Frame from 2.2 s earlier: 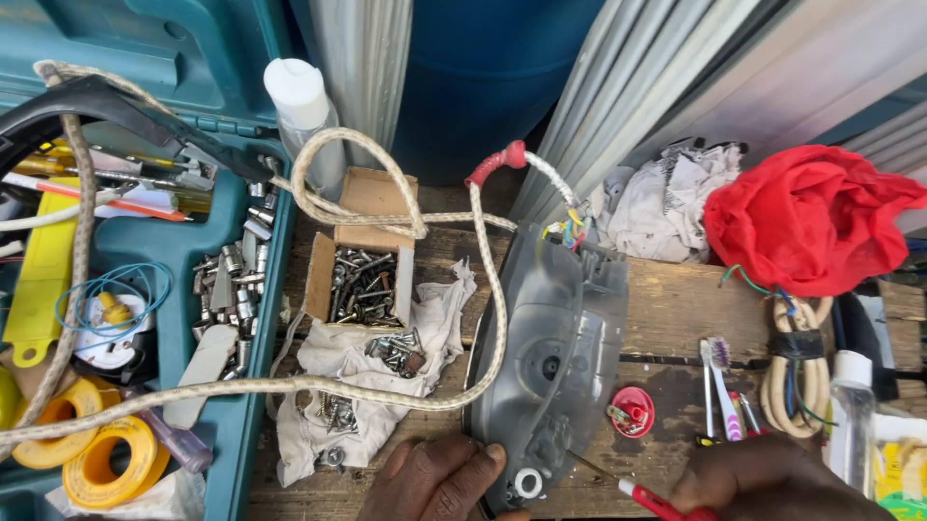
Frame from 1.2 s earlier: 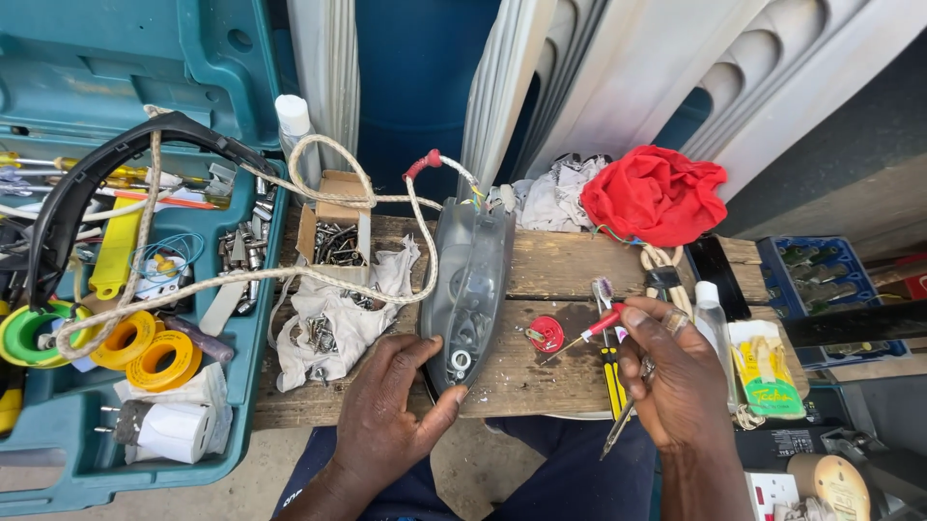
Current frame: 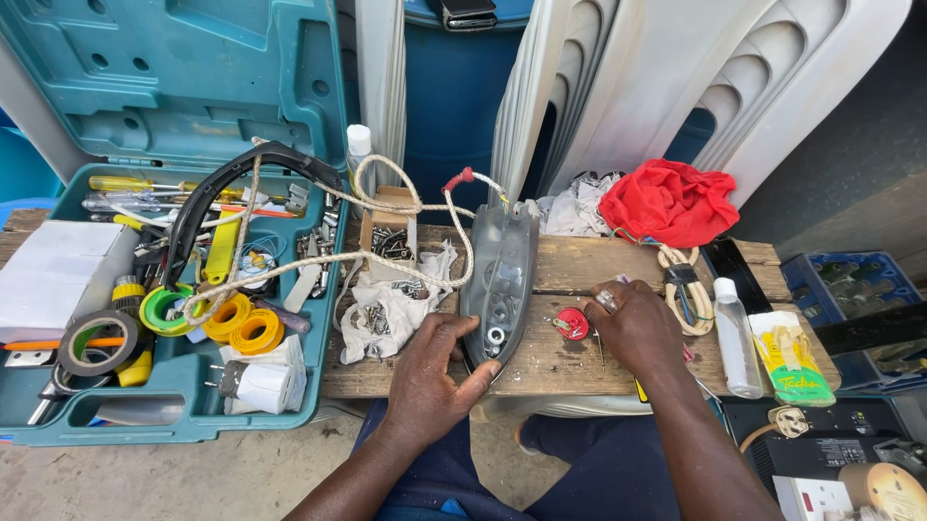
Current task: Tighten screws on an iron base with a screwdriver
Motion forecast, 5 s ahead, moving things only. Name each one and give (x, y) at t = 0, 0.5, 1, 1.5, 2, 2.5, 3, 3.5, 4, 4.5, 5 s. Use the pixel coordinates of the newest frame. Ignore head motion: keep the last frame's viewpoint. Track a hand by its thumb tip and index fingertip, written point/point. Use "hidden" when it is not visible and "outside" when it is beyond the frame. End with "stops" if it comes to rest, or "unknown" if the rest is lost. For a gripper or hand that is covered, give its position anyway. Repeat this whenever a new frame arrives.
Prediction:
clear-handled tester screwdriver: (607, 301) (615, 298) (636, 288) (637, 290) (634, 290) (635, 292) (636, 292) (634, 292) (633, 294) stops
right hand: (588, 304)/(597, 291) (587, 295)/(603, 286) (603, 282)/(607, 280) (604, 283)/(605, 283) (600, 282)/(600, 281) (599, 284)/(600, 282) (600, 284)/(602, 283) (598, 283)/(599, 283) (595, 285)/(597, 285) stops

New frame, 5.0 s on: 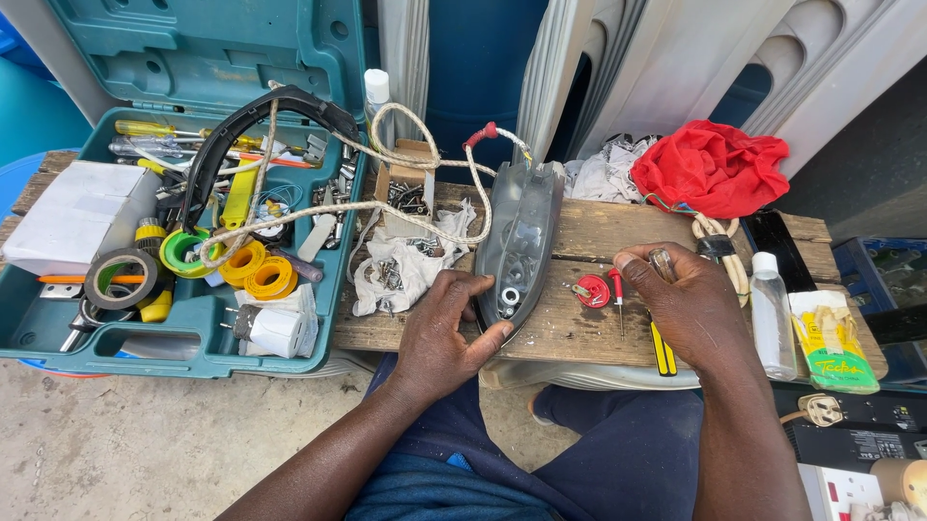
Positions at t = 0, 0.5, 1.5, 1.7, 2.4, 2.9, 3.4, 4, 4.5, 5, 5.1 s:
clear-handled tester screwdriver: (662, 265) (661, 266) (657, 264) (658, 266) (673, 266) (639, 350) (594, 285) (578, 282) (563, 273) (558, 266) (558, 266)
left hand: (506, 325)/(490, 282) (507, 325)/(491, 281) (505, 325)/(490, 280) (505, 326)/(490, 280) (510, 331)/(493, 281) (530, 339)/(489, 259) (522, 327)/(485, 264) (520, 332)/(483, 268) (520, 335)/(483, 270) stops
right hand: (624, 259)/(625, 256) (621, 259)/(622, 257) (618, 257)/(620, 257) (630, 264)/(632, 263) (638, 251)/(633, 267) (664, 278)/(633, 276) (614, 269)/(622, 241) (595, 264)/(601, 237) (577, 248)/(576, 212) (567, 239)/(565, 205) (568, 238)/(566, 205)

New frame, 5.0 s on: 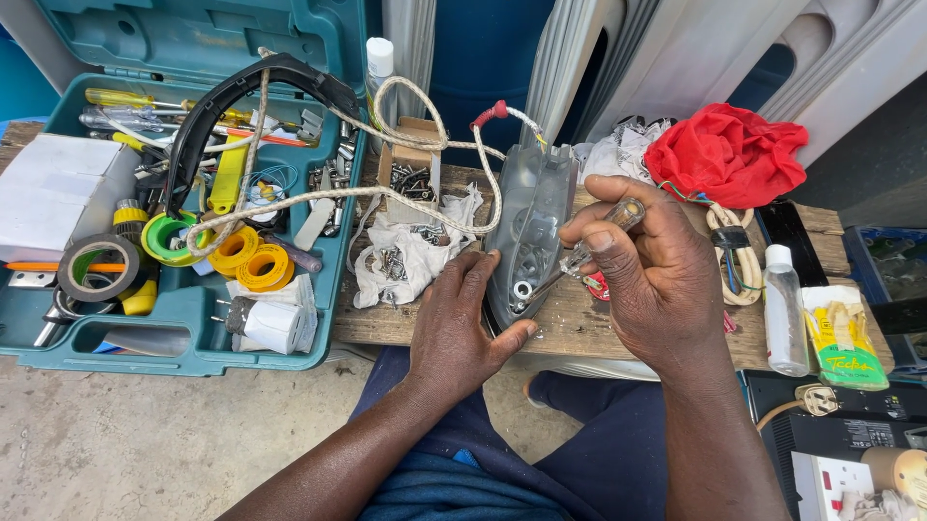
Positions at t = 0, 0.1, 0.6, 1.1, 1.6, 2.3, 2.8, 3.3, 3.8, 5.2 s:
small red-handled screwdriver: (639, 280) (639, 280) (639, 280) (639, 280) (639, 280) (639, 280) (639, 280) (639, 280) (639, 280) (662, 251)
clear-handled tester screwdriver: (582, 253) (581, 253) (584, 248) (588, 249) (676, 277) (703, 251) (716, 269) (729, 287) (741, 304) (743, 355)
left hand: (532, 328)/(494, 254) (532, 327)/(494, 255) (533, 328)/(494, 256) (533, 327)/(495, 253) (539, 327)/(503, 253) (547, 333)/(509, 255) (559, 316)/(514, 257) (521, 296)/(535, 275) (573, 338)/(532, 263) (553, 338)/(518, 264)
right hand: (595, 225)/(590, 189) (595, 225)/(591, 189) (600, 215)/(593, 180) (608, 222)/(601, 186) (722, 252)/(752, 205) (763, 252)/(801, 201) unknown

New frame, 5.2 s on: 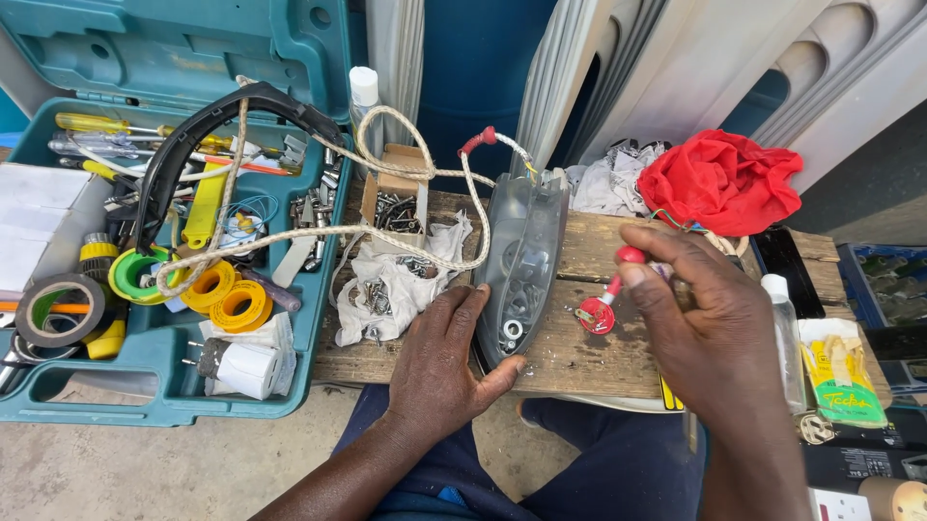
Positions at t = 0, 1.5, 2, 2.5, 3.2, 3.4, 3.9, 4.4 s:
small red-handled screwdriver: (614, 287) (575, 346) (569, 406) (565, 364) (524, 253) (524, 237) (522, 220) (518, 222)
clear-handled tester screwdriver: (690, 391) hidden hidden hidden (586, 264) (579, 250) (573, 228) (564, 228)
left hand: (520, 364)/(485, 289) (539, 377)/(497, 309) (489, 336)/(497, 314) (524, 347)/(501, 302) (515, 311)/(479, 244) (514, 301)/(480, 233) (509, 296)/(480, 227) (508, 295)/(479, 227)
right hand: (628, 270)/(626, 233) (610, 374)/(598, 342) (600, 404)/(599, 408) (603, 393)/(584, 366) (534, 257)/(538, 234) (529, 245)/(533, 220) (532, 216)/(530, 195) (529, 219)/(524, 196)

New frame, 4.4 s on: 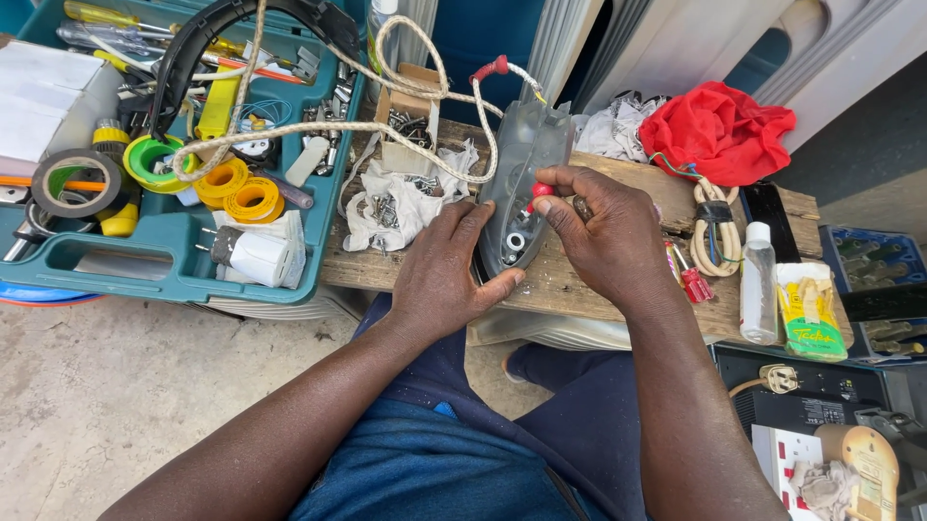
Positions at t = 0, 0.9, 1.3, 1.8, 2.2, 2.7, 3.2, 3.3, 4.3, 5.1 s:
small red-handled screwdriver: (535, 200) (532, 214) (534, 215) (536, 224) (538, 223) (536, 224) (538, 225) stops
clear-handled tester screwdriver: (581, 208) (575, 223) (575, 224) (579, 234) (581, 234) (582, 232) (585, 234) (585, 234) (587, 229) (594, 222)
left hand: (516, 274)/(492, 203) (516, 276)/(492, 204) (517, 281)/(493, 209) (520, 290)/(496, 214) (520, 291)/(497, 216) (520, 291)/(497, 216) (520, 293)/(498, 216) (520, 293)/(498, 217) (520, 295)/(497, 221) (529, 298)/(500, 225)
right hand: (546, 197)/(542, 174) (537, 216)/(531, 192) (538, 219)/(533, 200) (539, 226)/(533, 207) (541, 229)/(533, 210) (540, 227)/(533, 209) (542, 231)/(537, 210) (543, 230)/(538, 209) (546, 227)/(549, 224) (544, 227)/(543, 220)

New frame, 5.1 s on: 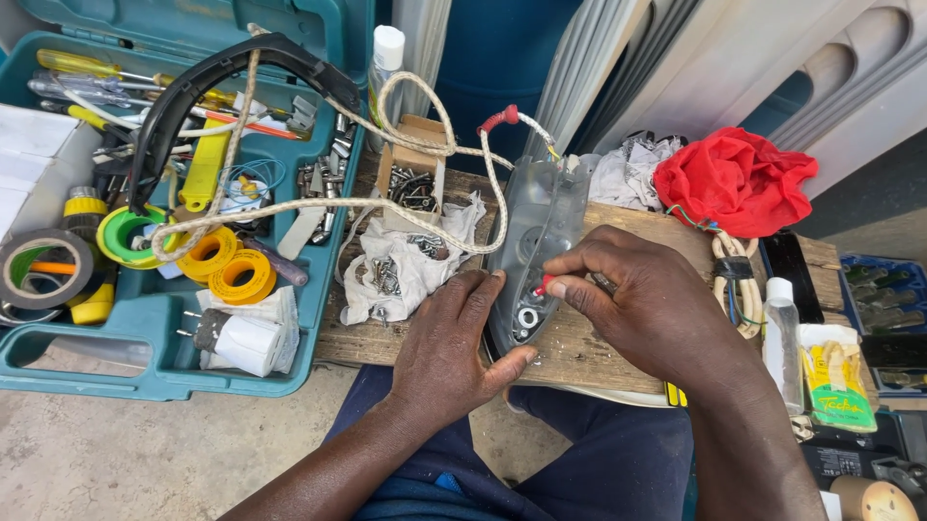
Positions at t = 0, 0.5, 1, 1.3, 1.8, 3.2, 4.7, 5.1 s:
clear-handled tester screwdriver: (601, 282) (592, 273) (593, 265) (595, 260) (590, 274) (596, 269) (596, 284) (591, 279)
right hand: (548, 287)/(546, 276) (551, 284)/(545, 282) (542, 281)/(564, 287) (544, 272)/(578, 291) (553, 284)/(546, 275) (538, 283)/(573, 293) (560, 294)/(541, 270) (553, 291)/(545, 272)

